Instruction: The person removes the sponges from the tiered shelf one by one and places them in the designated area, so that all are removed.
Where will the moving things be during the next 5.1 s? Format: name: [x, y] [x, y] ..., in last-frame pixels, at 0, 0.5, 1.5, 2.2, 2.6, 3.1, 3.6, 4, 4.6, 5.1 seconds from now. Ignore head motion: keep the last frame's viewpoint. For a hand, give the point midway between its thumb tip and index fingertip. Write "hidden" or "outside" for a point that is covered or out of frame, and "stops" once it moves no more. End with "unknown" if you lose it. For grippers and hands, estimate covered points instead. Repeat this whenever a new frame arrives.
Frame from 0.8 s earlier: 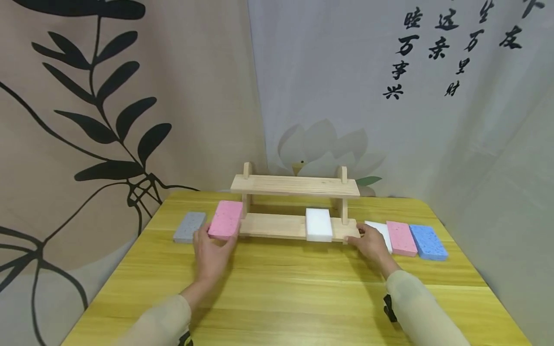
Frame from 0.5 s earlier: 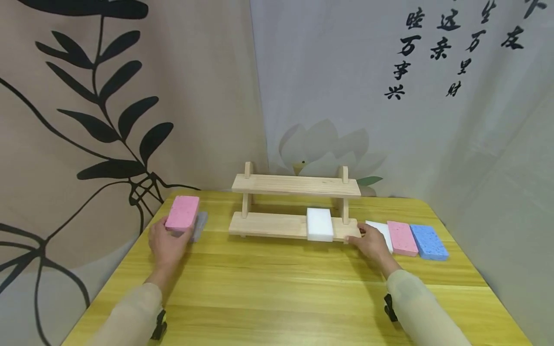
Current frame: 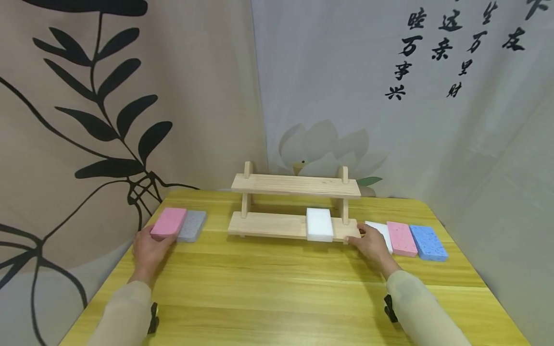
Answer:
white sponge: [319, 224] [319, 224] [319, 224] [319, 224] [319, 224] [319, 223] [317, 221] [309, 221] [244, 226] [206, 241]
left hand: [159, 231] [155, 234] [187, 212] [264, 215] [301, 227] [318, 227] [314, 227] [304, 228] [238, 233] [199, 251]

